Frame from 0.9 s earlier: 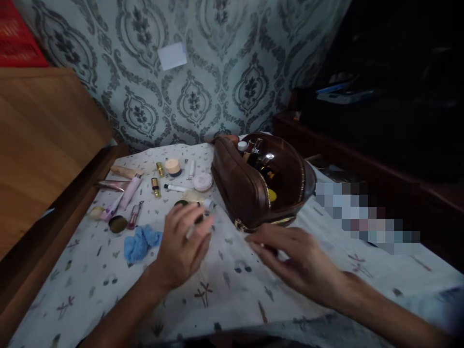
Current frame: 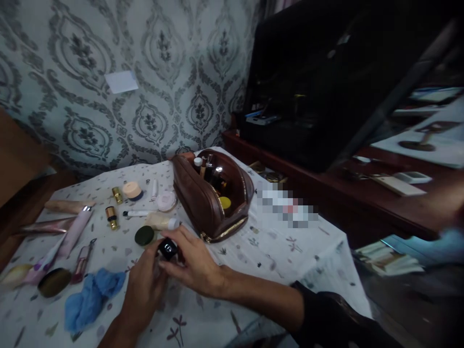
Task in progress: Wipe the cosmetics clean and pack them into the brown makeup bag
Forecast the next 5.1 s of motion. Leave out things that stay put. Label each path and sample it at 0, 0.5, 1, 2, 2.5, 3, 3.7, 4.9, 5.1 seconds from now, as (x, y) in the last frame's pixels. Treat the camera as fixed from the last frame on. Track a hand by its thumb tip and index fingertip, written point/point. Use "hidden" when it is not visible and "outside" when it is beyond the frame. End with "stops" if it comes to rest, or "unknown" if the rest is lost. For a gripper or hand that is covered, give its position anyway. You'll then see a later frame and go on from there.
foundation bottle with black cap: (168, 252) (208, 237) (255, 177) (231, 184) hidden hidden hidden hidden hidden
left hand: (167, 261)/(164, 240) (203, 243)/(200, 221) (247, 197)/(233, 164) (219, 217)/(227, 211) (224, 205)/(228, 200) (219, 174)/(226, 170) (218, 178)/(215, 179) (225, 208)/(226, 199) (226, 210)/(228, 201)
right hand: (160, 265)/(158, 235) (204, 246)/(197, 211) (254, 174)/(249, 148) (235, 185)/(232, 179) (224, 189)/(223, 191) (233, 186)/(234, 187) (237, 181)/(233, 183) (235, 182)/(232, 179) (237, 184)/(231, 176)

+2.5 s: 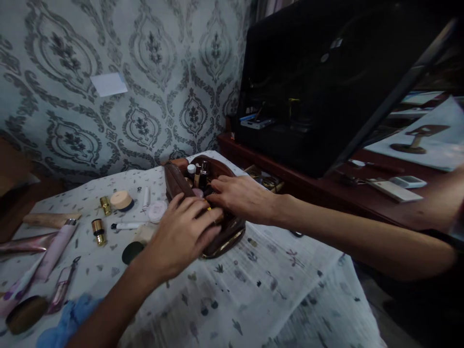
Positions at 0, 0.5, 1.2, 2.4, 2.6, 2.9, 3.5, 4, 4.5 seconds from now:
left hand: (217, 222)/(222, 214) (212, 183)/(220, 178) (211, 187)/(208, 189) (219, 219)/(221, 208) (221, 221)/(222, 210) (221, 217)/(224, 206) (216, 218)/(219, 207) (217, 225)/(214, 214) (225, 206)/(220, 201)
right hand: (218, 201)/(217, 202) (227, 197)/(228, 198) (231, 190)/(227, 193) (230, 193)/(226, 189) (231, 194)/(225, 186) stops

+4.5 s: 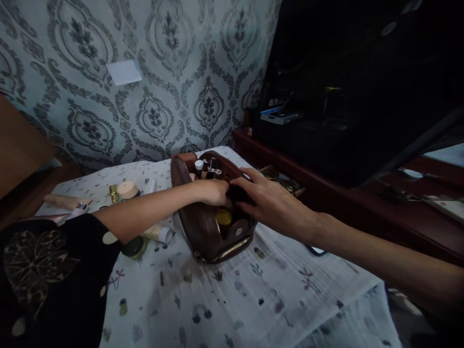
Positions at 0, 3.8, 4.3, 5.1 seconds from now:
foundation bottle with black cap: (235, 195) (223, 191) hidden hidden
brown makeup bag: (212, 210) (215, 201) (212, 206) (212, 206)
left hand: (230, 209)/(225, 202) (194, 238)/(215, 222) (182, 291)/(185, 287) (144, 262)/(150, 262)
right hand: (240, 200)/(230, 189) (269, 244)/(244, 237) unknown

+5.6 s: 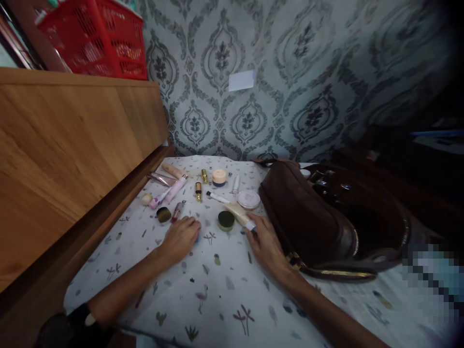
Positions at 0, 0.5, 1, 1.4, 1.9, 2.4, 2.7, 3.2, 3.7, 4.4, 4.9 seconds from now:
blue cloth: (196, 238) (185, 231) (186, 228) (206, 230) (200, 215) (222, 216) (238, 238) (196, 228) (221, 241) (223, 232) (206, 223)
cream tube with white cap: (240, 216) (242, 217) (246, 213) (230, 221) (226, 226) (227, 239) (224, 239) (220, 238) (231, 239) (228, 240) (223, 237)
left hand: (198, 229)/(200, 231) (225, 225)/(224, 209) (221, 218)/(221, 202) (213, 236)/(209, 222) (201, 221)/(206, 212) (225, 220)/(230, 213) (238, 241)/(240, 237) (198, 227)/(197, 231) (219, 240)/(223, 242) (226, 238)/(226, 234) (214, 234)/(204, 230)
right hand: (248, 228)/(244, 214) (252, 228)/(247, 215) (256, 223)/(254, 211) (246, 233)/(241, 218) (236, 241)/(234, 226) (234, 246)/(232, 230) (236, 244)/(235, 237) (236, 246)/(235, 237) (234, 247)/(234, 237) (233, 245)/(232, 234) (238, 238)/(235, 228)

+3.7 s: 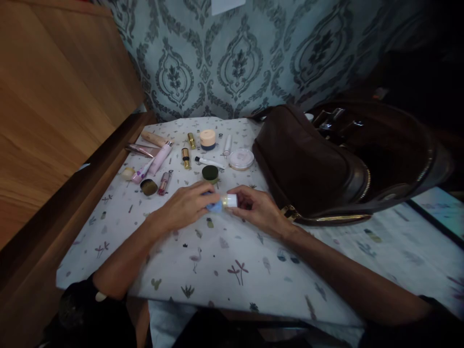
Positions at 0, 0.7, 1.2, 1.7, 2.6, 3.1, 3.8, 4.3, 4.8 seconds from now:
blue cloth: (214, 205) (214, 195) (195, 189) (187, 179) (192, 197) (192, 201) stops
cream tube with white cap: (223, 201) (220, 202) (214, 201) (223, 174) (220, 183) stops
left hand: (210, 204)/(215, 206) (217, 201)/(218, 197) (204, 199)/(193, 196) (191, 164)/(193, 177) (200, 171)/(198, 183) (206, 175)/(202, 183) stops
right hand: (227, 208)/(227, 199) (226, 207)/(225, 196) (230, 199)/(228, 189) (243, 185)/(245, 182) (237, 189)/(238, 186) (238, 195)/(239, 183) (239, 189)/(238, 184) (240, 188)/(239, 179) (248, 178)/(245, 196)

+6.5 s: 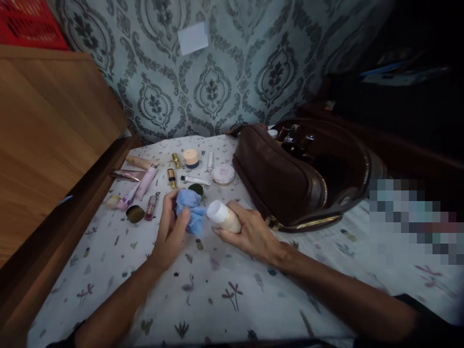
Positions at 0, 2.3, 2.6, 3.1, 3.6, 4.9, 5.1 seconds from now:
blue cloth: (191, 210) (209, 225) (209, 214) (194, 207) (196, 211) (195, 222) (198, 218)
cream tube with white cap: (225, 217) (236, 235) (232, 232) (216, 209) (219, 215) (227, 219) (235, 214)
left hand: (191, 207)/(190, 194) (205, 211)/(204, 218) (214, 201)/(219, 208) (196, 192)/(199, 197) (204, 201)/(206, 198) (204, 200)/(198, 219) (206, 198)/(200, 214)
right hand: (215, 228)/(228, 224) (236, 257)/(225, 218) (224, 236)/(222, 213) (212, 209)/(211, 197) (208, 220)/(208, 201) (224, 225)/(219, 209) (234, 225)/(225, 201)

